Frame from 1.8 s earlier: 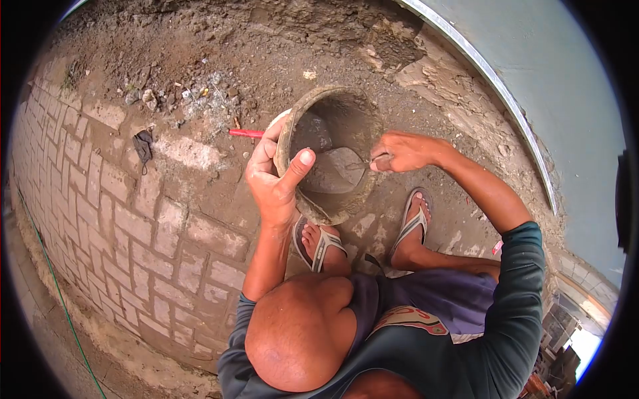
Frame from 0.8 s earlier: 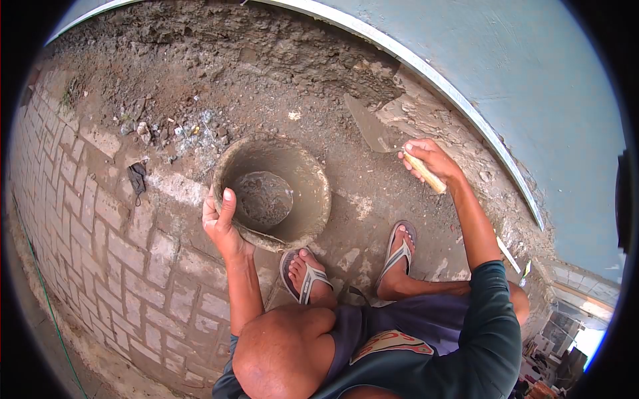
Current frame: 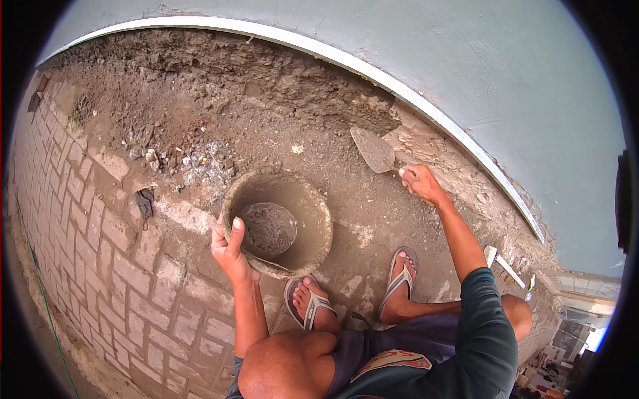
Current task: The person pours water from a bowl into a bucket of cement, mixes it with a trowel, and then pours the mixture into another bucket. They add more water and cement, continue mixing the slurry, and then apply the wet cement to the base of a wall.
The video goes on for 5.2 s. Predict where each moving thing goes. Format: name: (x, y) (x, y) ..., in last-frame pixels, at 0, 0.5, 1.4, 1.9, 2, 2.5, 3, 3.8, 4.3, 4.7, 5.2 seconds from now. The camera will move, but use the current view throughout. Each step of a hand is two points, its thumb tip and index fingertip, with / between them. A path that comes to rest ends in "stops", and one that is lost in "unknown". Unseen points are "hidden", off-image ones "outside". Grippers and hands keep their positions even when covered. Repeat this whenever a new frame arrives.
cement-coated bucket: (277, 222) (279, 221) (288, 230) (284, 229) (280, 230) (292, 219) (297, 224) (272, 222) (268, 223) stops
wooden-handled trowel: (387, 160) (364, 179) (326, 231) (338, 225) (355, 195) (367, 192) (333, 214) (317, 234) (371, 137) (357, 169) (368, 165)
left hand: (236, 216)/(232, 213) (241, 213)/(230, 202) (280, 235)/(265, 237) (241, 228)/(239, 221) (237, 228)/(235, 223) (260, 212)/(252, 199) (300, 223)/(280, 231) (227, 227)/(225, 217) (222, 225)/(223, 217) (222, 226)/(220, 215) (219, 225)/(217, 218)
right hand: (400, 168)/(403, 177) (390, 172)/(387, 183) (346, 229)/(355, 228) (362, 218)/(366, 227) (376, 183)/(376, 197) (401, 205)/(402, 200) (348, 231)/(349, 227) (342, 235)/(350, 241) (384, 132)/(379, 145) (366, 166)/(366, 174) (378, 167)/(380, 173)

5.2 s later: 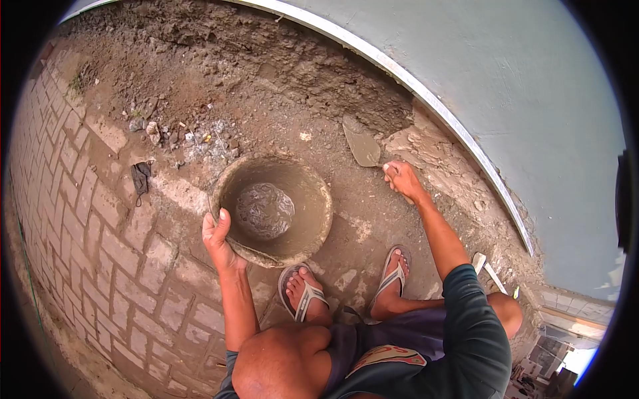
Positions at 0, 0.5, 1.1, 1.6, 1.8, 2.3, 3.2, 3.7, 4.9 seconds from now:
cement-coated bucket: (272, 209) (271, 210) (271, 211) (287, 209) (313, 206) (424, 233) (408, 299) (399, 304) (305, 299)
wooden-handled trowel: (374, 161) (358, 155) (368, 144) (421, 184) (470, 210) (453, 221) (412, 286) (431, 250) (413, 234)
left hand: (223, 206)/(220, 199) (222, 206)/(221, 195) (225, 206)/(222, 199) (252, 204)/(240, 190) (285, 197)/(272, 176) (425, 208)/(413, 187) (388, 299)/(381, 297) (378, 303)/(367, 302) (261, 321)/(262, 313)
right hand: (385, 164)/(385, 170) (367, 157)/(370, 167) (382, 157)/(380, 159) (445, 182)/(436, 195) (496, 211)/(483, 222) (457, 245)/(459, 232) (424, 283)/(426, 277) (449, 232)/(436, 239) (424, 229)/(419, 235)

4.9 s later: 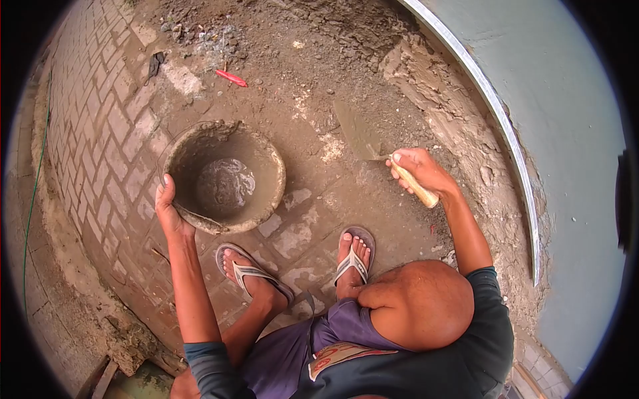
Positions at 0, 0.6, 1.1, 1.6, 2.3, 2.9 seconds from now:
cement-coated bucket: (225, 178) (228, 177) (229, 176) (230, 177) (240, 180) (230, 187)
wooden-handled trowel: (379, 157) (346, 171) (345, 166) (359, 157) (386, 163) (349, 135)
left hand: (169, 172)/(176, 168) (170, 167)/(178, 161) (172, 166)/(179, 159) (174, 170)/(181, 164) (184, 175)/(190, 171) (172, 191)/(180, 179)
right hand: (394, 152)/(389, 163) (355, 169)/(355, 183) (354, 161)/(354, 175) (363, 158)/(367, 170) (385, 171)/(391, 176) (347, 134)/(348, 143)

